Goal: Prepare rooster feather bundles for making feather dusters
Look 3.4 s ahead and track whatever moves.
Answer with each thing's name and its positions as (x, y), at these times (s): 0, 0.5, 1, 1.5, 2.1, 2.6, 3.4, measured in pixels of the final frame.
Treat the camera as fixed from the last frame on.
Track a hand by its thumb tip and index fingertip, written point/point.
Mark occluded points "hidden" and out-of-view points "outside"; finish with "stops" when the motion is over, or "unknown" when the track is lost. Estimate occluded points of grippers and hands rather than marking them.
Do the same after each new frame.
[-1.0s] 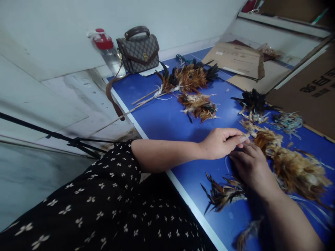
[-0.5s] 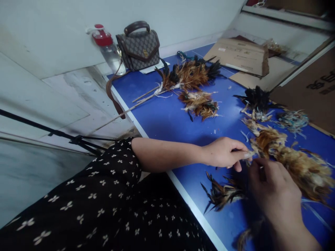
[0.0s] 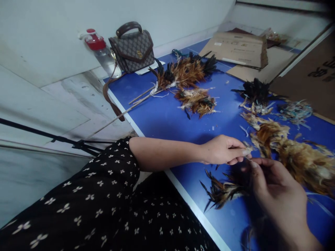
left hand: (263, 155)/(250, 160) (253, 170)/(238, 169) (252, 179)/(245, 175) (238, 169)/(233, 171) (253, 166)/(246, 169) (255, 162)/(253, 163) (262, 157)/(258, 158)
right hand: (251, 164)/(250, 162) (254, 170)/(253, 167) (254, 170)/(252, 166) (246, 176)/(243, 173) (250, 170)/(250, 171) (246, 166)/(243, 167) (246, 165)/(251, 163)

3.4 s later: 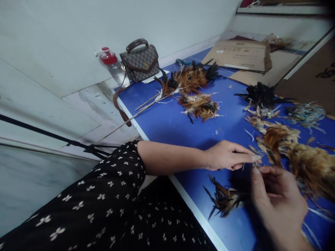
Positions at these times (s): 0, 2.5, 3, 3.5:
dark brown feather bundle: (230, 195) (233, 189) (233, 188) (232, 193)
left hand: (267, 161)/(264, 163) (267, 171)/(243, 173) (261, 172)/(252, 166) (258, 167)/(252, 166)

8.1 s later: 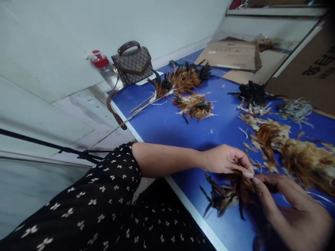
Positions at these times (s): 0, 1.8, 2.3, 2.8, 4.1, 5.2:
dark brown feather bundle: (231, 190) (229, 193) (230, 195) (230, 194) (228, 189) (226, 196)
white string: (314, 195) (310, 189) (305, 188) (306, 187) (302, 186) (284, 184)
left hand: (257, 190)/(251, 173) (251, 184)/(244, 171) (255, 180)/(248, 176) (255, 179)/(248, 176) (261, 175)/(244, 165) (251, 179)/(244, 174)
right hand: (255, 183)/(254, 180) (248, 180)/(255, 173) unknown

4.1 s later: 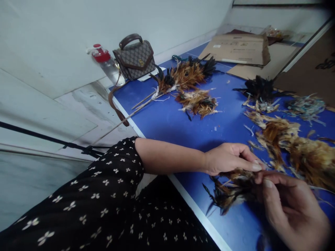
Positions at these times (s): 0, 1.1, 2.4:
dark brown feather bundle: (233, 188) (231, 195) (237, 192)
white string: (316, 188) (295, 184) (324, 196)
left hand: (269, 174)/(250, 164) (257, 178)/(250, 174) (268, 174)/(258, 169)
right hand: (258, 189)/(263, 180) (249, 188)/(250, 186) (257, 186)/(264, 179)

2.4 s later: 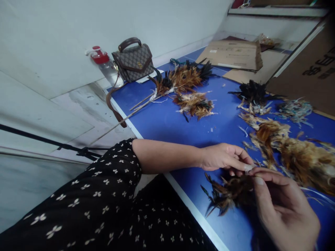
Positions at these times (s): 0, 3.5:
dark brown feather bundle: (232, 190) (228, 159)
white string: (309, 190) (281, 187)
left hand: (260, 172)/(251, 167) (248, 149)/(248, 143)
right hand: (250, 184)/(256, 177) (246, 193)/(226, 198)

